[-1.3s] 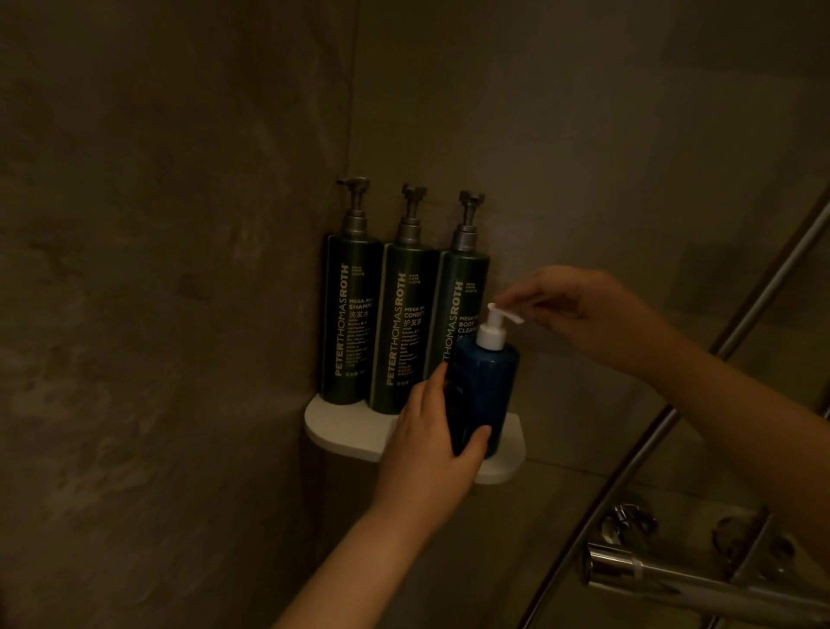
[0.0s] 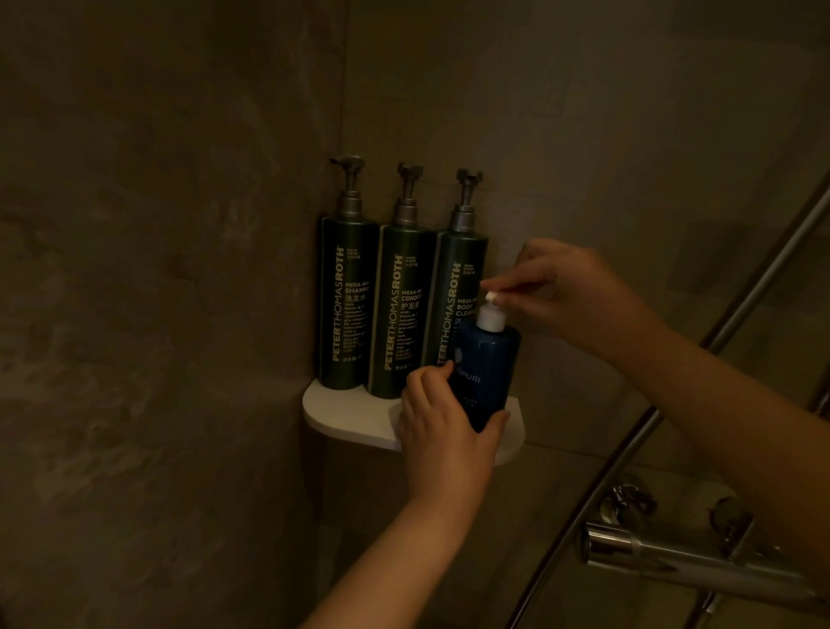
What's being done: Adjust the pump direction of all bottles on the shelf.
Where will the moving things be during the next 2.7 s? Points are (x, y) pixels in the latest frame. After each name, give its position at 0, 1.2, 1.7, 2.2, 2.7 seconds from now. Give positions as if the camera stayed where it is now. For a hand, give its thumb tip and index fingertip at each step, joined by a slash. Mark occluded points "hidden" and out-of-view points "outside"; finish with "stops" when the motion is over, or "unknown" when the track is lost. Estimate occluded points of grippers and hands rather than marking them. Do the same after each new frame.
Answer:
blue pump bottle: (482, 370) (496, 354) stops
left hand: (506, 412)/(452, 363) (491, 431)/(481, 370) (465, 450)/(453, 409) (454, 480)/(445, 422) (453, 504)/(440, 416)
right hand: (495, 300)/(482, 280) (489, 374)/(529, 310) (490, 420)/(505, 381) (485, 492)/(476, 450) (494, 510)/(479, 433)

